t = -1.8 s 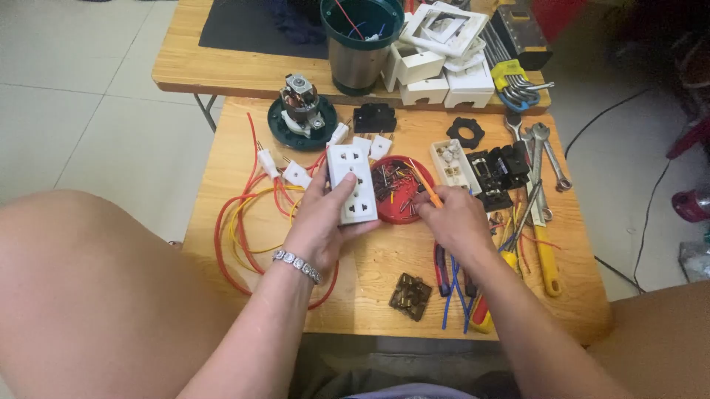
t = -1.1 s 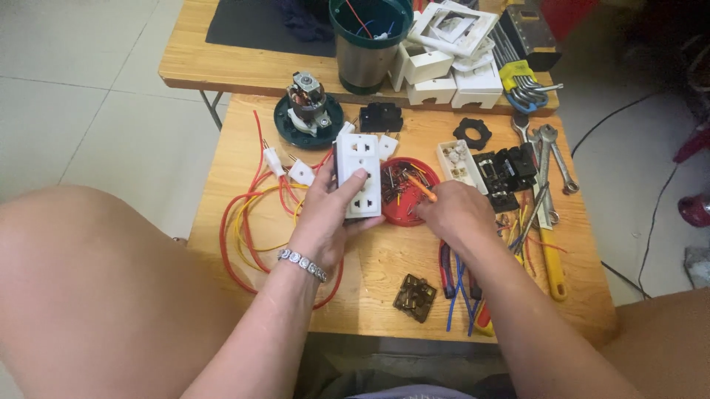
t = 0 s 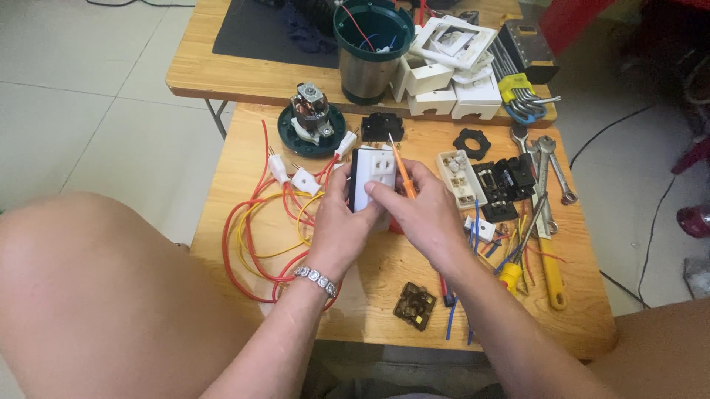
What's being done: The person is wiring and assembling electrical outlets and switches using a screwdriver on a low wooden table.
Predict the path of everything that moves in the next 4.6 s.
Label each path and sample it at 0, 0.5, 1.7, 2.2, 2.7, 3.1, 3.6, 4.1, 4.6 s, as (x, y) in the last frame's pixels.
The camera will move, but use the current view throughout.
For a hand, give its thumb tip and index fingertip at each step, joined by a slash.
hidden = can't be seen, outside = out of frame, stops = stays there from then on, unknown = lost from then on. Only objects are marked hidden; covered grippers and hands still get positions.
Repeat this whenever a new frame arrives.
orange screwdriver: (406, 180) (412, 179) (447, 190) (418, 207) (421, 209) (434, 193) (413, 210) (417, 174) (403, 179)
left hand: (381, 199)/(356, 165) (385, 198)/(359, 174) (357, 190)/(335, 180) (358, 195)/(332, 185) (360, 197)/(336, 185) (360, 196)/(339, 185) (365, 195)/(339, 182) (377, 206)/(362, 192) (381, 205)/(366, 192)
right hand: (370, 190)/(390, 170) (383, 181)/(389, 178) (422, 205)/(426, 201) (411, 224)/(413, 225) (412, 229)/(416, 226) (420, 208)/(426, 212) (407, 221)/(419, 219) (392, 177)/(391, 168) (378, 196)/(381, 182)

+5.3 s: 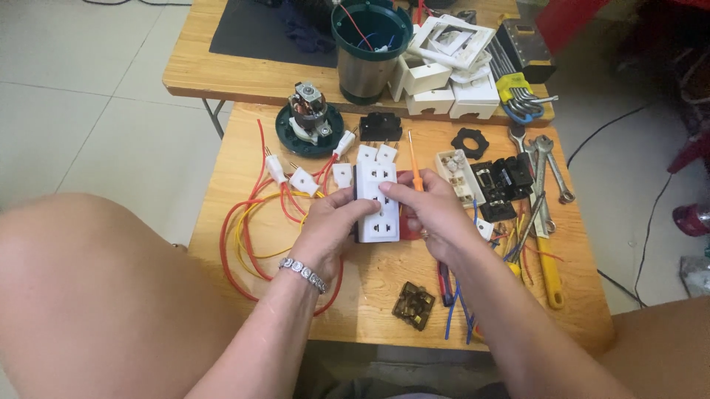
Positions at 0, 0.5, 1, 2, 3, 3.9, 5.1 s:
orange screwdriver: (417, 178) (441, 172) (443, 184) (416, 178) (412, 206) (410, 211) (416, 194)
left hand: (381, 206)/(368, 191) (379, 201)/(364, 188) (373, 197)/(349, 181) (379, 203)/(358, 176) (350, 190)/(320, 177) (341, 182)/(312, 174) (348, 188)/(319, 176)
right hand: (379, 188)/(397, 183) (406, 174)/(417, 174) (414, 190)/(417, 191) (378, 179)/(394, 184) (413, 222)/(427, 220) (405, 223)/(405, 219) (405, 207)/(408, 205)

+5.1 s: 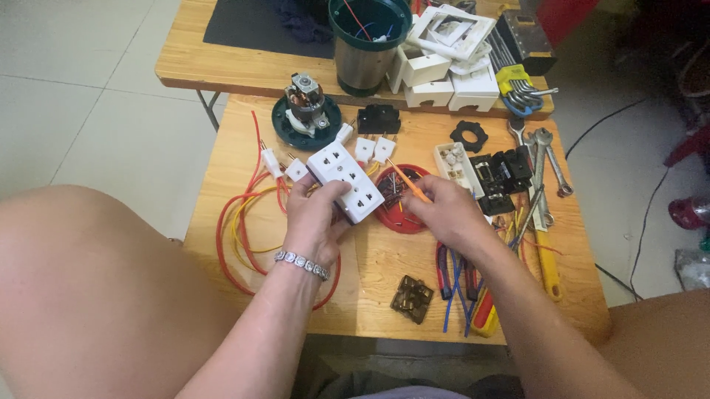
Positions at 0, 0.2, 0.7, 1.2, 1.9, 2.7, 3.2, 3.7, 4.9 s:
orange screwdriver: (417, 191) (402, 176) (396, 174) (407, 171) (407, 178) (401, 193) (403, 199) (396, 205) (407, 209)
left hand: (349, 184)/(319, 172) (352, 186)/(320, 173) (367, 193)/(335, 170) (367, 187)/(341, 171) (367, 186)/(344, 170) (370, 185)/(342, 170) (358, 186)/(326, 162) (357, 194)/(330, 165) (360, 199)/(343, 166)
right hand: (406, 204)/(408, 202) (385, 192)/(385, 184) (375, 192)/(381, 184) (371, 186)/(389, 174) (384, 183)/(384, 180) (367, 204)/(378, 198) (403, 213)/(394, 186) (406, 218)/(394, 201) (406, 224)/(409, 210)

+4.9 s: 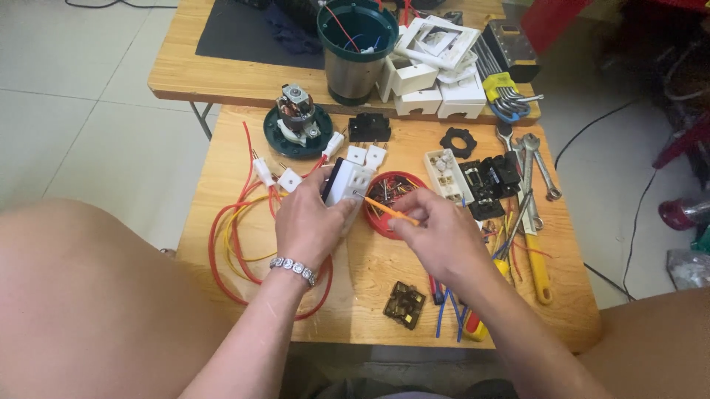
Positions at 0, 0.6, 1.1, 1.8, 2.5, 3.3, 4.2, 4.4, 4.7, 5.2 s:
orange screwdriver: (395, 214) (392, 214) (393, 216) (397, 216) (397, 228) (396, 209) (394, 226) (405, 238) (404, 235) (399, 224)
left hand: (349, 205)/(331, 172) (352, 207)/(334, 175) (351, 207)/(332, 175) (352, 208)/(331, 173) (352, 209)/(338, 175) (358, 197)/(340, 160) (355, 211)/(352, 163) (356, 207)/(351, 160) (358, 207)/(354, 161) (350, 206)/(346, 159)
right hand: (394, 228)/(397, 215) (397, 216)/(392, 223) (400, 215)/(393, 227) (397, 224)/(394, 213) (401, 215)/(391, 219) (398, 216)/(390, 204) (394, 230)/(389, 226) (397, 220)/(386, 226) (401, 222)/(387, 225) (400, 233)/(389, 216)

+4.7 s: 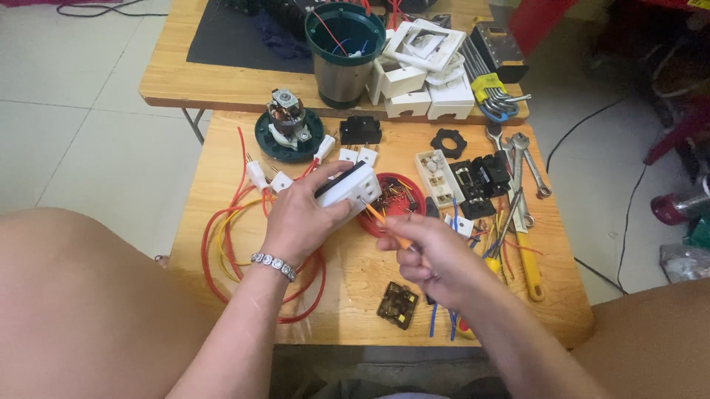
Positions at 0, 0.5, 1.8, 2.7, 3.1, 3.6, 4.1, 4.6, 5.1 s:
orange screwdriver: (397, 235) (392, 224) (386, 225) (380, 226) (381, 226) (383, 228) (383, 224) (393, 231) (394, 234)
left hand: (352, 207)/(348, 162) (344, 207)/(339, 160) (345, 202)/(340, 156) (342, 201)/(336, 151) (342, 209)/(341, 157) (344, 214)/(344, 164) (340, 206)/(334, 157) (341, 207)/(341, 161) (342, 210)/(342, 163)
right hand: (394, 222)/(381, 226) (393, 233)/(383, 216) (375, 230)/(378, 217) (370, 229)/(376, 213) (386, 224)/(379, 216) (389, 222)/(383, 219) (388, 238)/(380, 219) (394, 219)/(383, 224) (396, 222)/(380, 222)

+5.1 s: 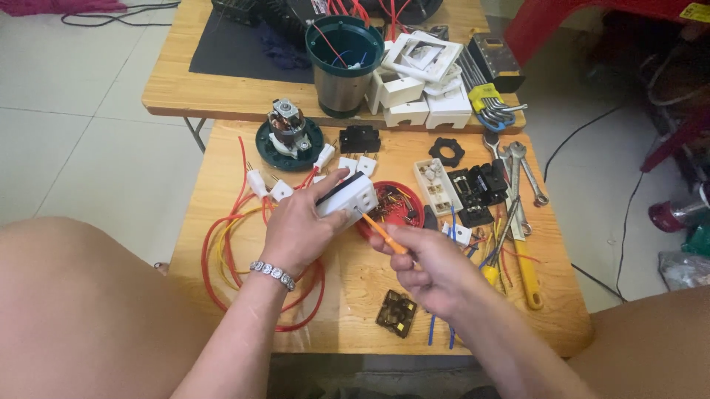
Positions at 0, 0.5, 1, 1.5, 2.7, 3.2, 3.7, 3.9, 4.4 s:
orange screwdriver: (392, 242) (384, 225) hidden hidden (398, 235) (408, 233) (407, 232) (408, 230) (395, 238)
yellow wire: (251, 238) (251, 238) (251, 238) (251, 238) (266, 235) stops
left hand: (341, 218)/(341, 172) (337, 188)/(309, 159) (347, 182)/(335, 170) (340, 180)/(321, 176) (300, 178)/(302, 187) (348, 268)/(356, 261) (374, 269)/(380, 266) (342, 228)/(348, 224) (347, 209)/(347, 201)
right hand: (394, 230)/(378, 230) (377, 218)/(363, 226) (358, 191)/(362, 203) (369, 182)/(374, 199) (393, 180)/(371, 200) (390, 183)/(389, 195) (393, 183)/(384, 197) (396, 183)/(384, 196) (384, 184)/(365, 204)

